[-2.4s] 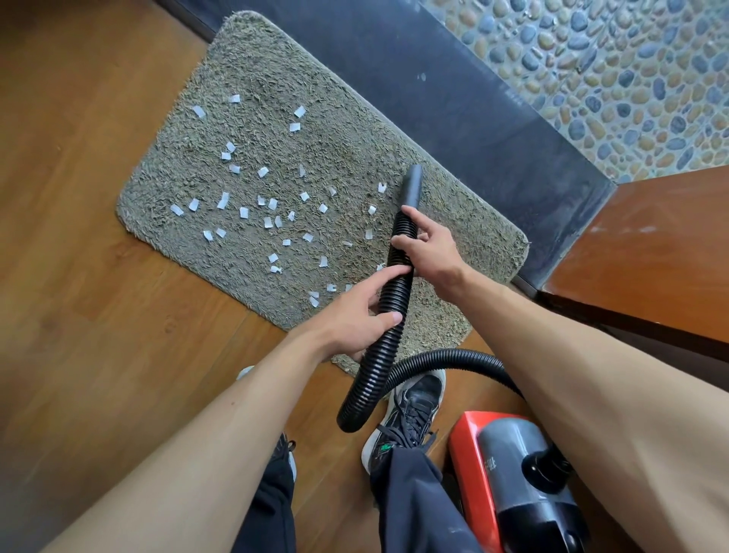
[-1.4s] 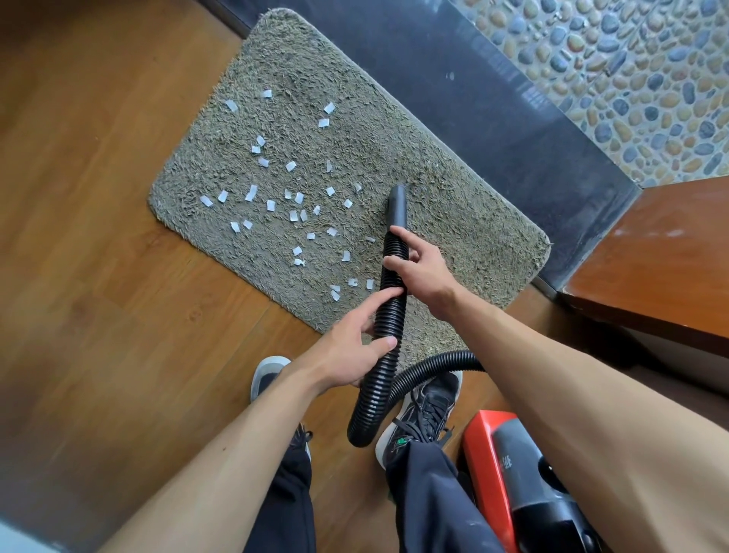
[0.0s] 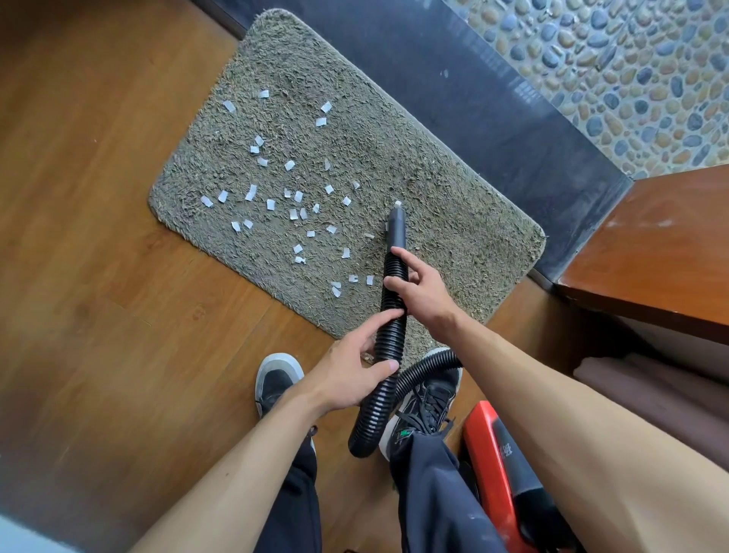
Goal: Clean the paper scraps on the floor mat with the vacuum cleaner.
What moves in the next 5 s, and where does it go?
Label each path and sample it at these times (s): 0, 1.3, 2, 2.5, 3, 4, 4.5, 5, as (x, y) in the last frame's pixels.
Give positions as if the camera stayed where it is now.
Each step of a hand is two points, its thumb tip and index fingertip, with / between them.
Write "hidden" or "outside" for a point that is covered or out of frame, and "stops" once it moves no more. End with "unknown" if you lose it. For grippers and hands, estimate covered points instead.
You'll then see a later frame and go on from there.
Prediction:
red vacuum cleaner with black ribbed hose: (391, 331) (394, 367) (387, 388) (370, 406) (355, 410) (329, 424) (335, 402) (337, 399)
left hand: (393, 359)/(405, 306) (398, 398)/(411, 343) (389, 420)/(405, 366) (379, 444)/(385, 387) (364, 443)/(365, 390) (335, 460)/(333, 406) (340, 435)/(340, 379) (343, 431)/(343, 379)
right hand: (386, 281)/(390, 248) (392, 315)/(397, 282) (387, 334)/(393, 301) (364, 353)/(364, 320) (347, 356)/(346, 320) (321, 368)/(317, 333) (329, 345)/(330, 311) (330, 344)/(332, 309)

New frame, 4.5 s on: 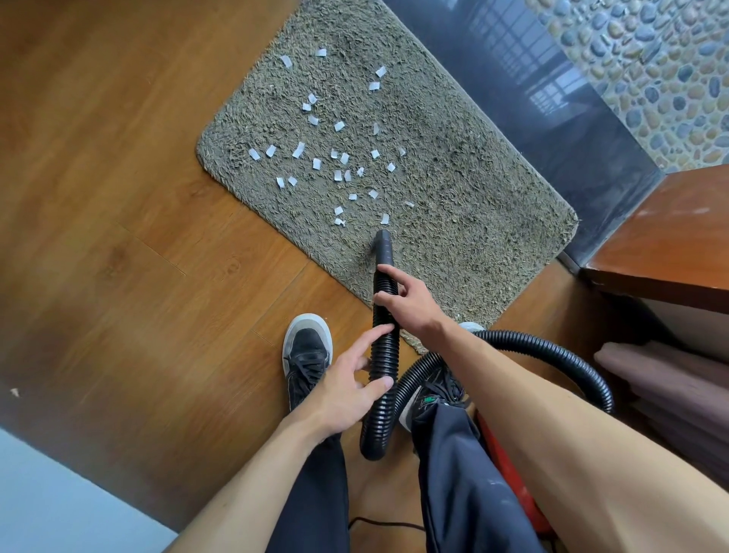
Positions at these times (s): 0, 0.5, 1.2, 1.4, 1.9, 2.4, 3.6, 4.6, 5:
red vacuum cleaner with black ribbed hose: (384, 348) (387, 345) (388, 345) (393, 342) (408, 327) (409, 310) (369, 310) (345, 322) (335, 317)
left hand: (393, 375)/(398, 321) (396, 372)/(402, 319) (396, 375)/(404, 320) (403, 372)/(408, 317) (417, 354)/(431, 301) (414, 335)/(427, 282) (375, 332)/(373, 279) (351, 345)/(345, 294) (337, 338)/(333, 283)
right hand: (377, 297)/(377, 266) (379, 296)/(379, 264) (375, 296)/(375, 264) (379, 294)/(377, 261) (399, 278)/(399, 247) (399, 262)/(400, 233) (351, 264)/(350, 233) (323, 277)/(326, 243) (319, 268)/(324, 236)

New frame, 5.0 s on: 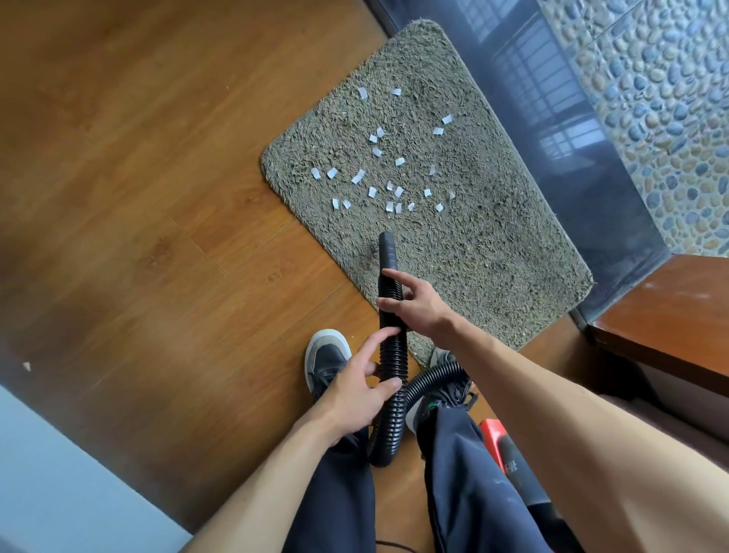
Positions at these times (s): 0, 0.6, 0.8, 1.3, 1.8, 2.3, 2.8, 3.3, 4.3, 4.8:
red vacuum cleaner with black ribbed hose: (393, 351) (394, 324) (397, 319) (404, 319) (418, 307) (434, 304) (450, 305) (464, 284) (429, 256) (436, 228)
left hand: (399, 374)/(405, 325) (405, 353)/(406, 296) (406, 349)/(408, 294) (412, 348)/(424, 291) (422, 333)/(439, 278) (444, 329)/(463, 274) (458, 330)/(483, 274) (472, 308)/(495, 254) (431, 277)/(442, 225) (441, 247)/(452, 195)
right hand: (379, 301)/(383, 269) (379, 272)/(385, 242) (384, 270)/(387, 241) (397, 270)/(396, 242) (417, 256)/(418, 227) (436, 255)/(437, 227) (451, 257)/(450, 230) (464, 237)/(464, 209) (428, 205)/(430, 178) (431, 181)/(432, 154)

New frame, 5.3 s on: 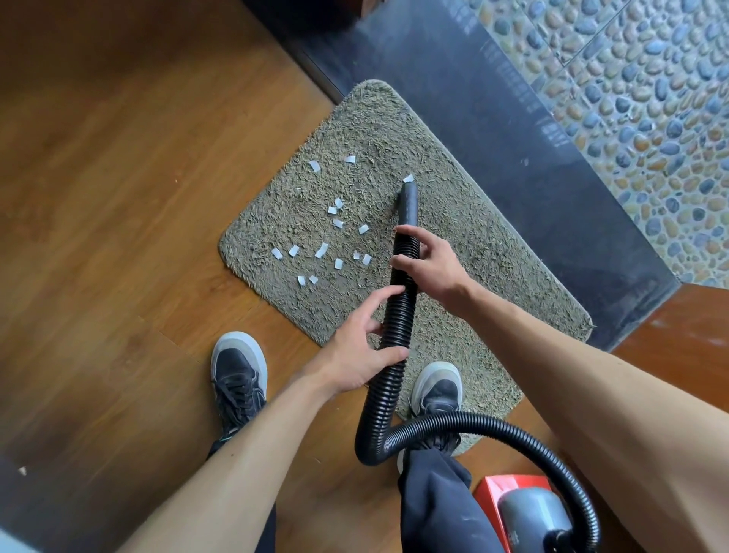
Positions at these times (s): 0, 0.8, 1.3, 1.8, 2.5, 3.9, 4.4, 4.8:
red vacuum cleaner with black ribbed hose: (399, 317) (379, 325) (395, 310) (377, 301) (327, 297) (310, 336) (285, 355) (302, 356)
left hand: (407, 351)/(409, 286) (387, 357)/(388, 289) (403, 343)/(405, 272) (385, 332)/(380, 262) (332, 324)/(319, 263) (313, 372)/(307, 304) (292, 390)/(277, 323) (309, 393)/(298, 323)
right hand: (393, 259)/(396, 226) (377, 263)/(381, 231) (394, 250)/(397, 218) (367, 242)/(368, 209) (319, 234)/(323, 204) (313, 276)/(318, 244) (284, 292)/(286, 257) (305, 295)/(306, 261)

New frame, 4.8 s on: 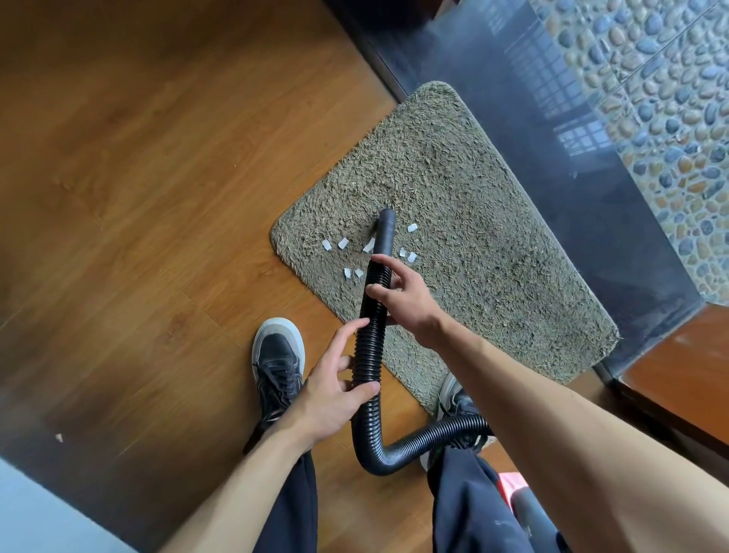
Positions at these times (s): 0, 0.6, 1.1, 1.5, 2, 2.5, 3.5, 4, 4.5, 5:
red vacuum cleaner with black ribbed hose: (369, 348) (394, 352) (380, 364) (370, 359) (384, 371) (368, 363) (394, 388) (377, 392) (392, 384) (366, 399)
left hand: (377, 383)/(372, 316) (400, 387)/(407, 320) (389, 401)/(390, 332) (379, 394)/(373, 328) (398, 409)/(395, 340) (379, 398)/(373, 333) (404, 427)/(409, 356) (388, 428)/(386, 357) (406, 422)/(407, 351) (376, 436)/(374, 368)
right hand: (370, 289)/(371, 256) (402, 293)/(406, 263) (386, 303)/(387, 270) (371, 296)/(369, 264) (390, 311)/(391, 278) (371, 302)/(371, 269) (405, 328)/(409, 297) (386, 330)/(388, 298) (403, 324)/(407, 294) (371, 335)/(373, 301)

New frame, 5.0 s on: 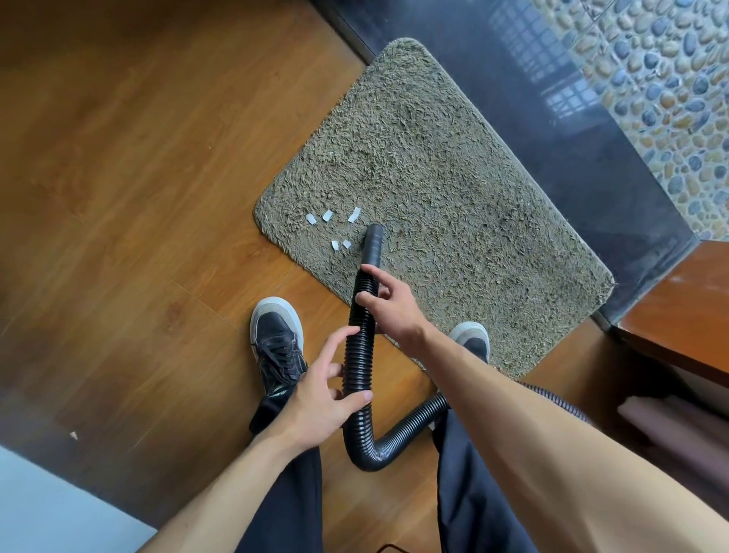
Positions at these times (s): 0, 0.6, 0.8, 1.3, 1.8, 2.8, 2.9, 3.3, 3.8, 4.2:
red vacuum cleaner with black ribbed hose: (359, 358) (344, 350) (340, 350) (323, 353) (322, 354) (346, 362) (343, 368) (320, 380) (323, 380) (339, 364)
left hand: (371, 391)/(363, 325) (354, 381)/(346, 321) (352, 380)/(340, 322) (336, 381)/(318, 325) (333, 382)/(319, 326) (352, 393)/(349, 331) (351, 400)/(346, 338) (330, 414)/(318, 351) (331, 410)/(323, 352) (349, 393)/(344, 336)
right hand: (359, 297)/(360, 265) (341, 290)/(340, 258) (334, 291)/(331, 259) (309, 294)/(304, 263) (312, 294)/(306, 264) (350, 304)/(351, 274) (347, 311)/(348, 280) (318, 320)/(317, 290) (322, 319)/(318, 289) (341, 304)/(340, 273)

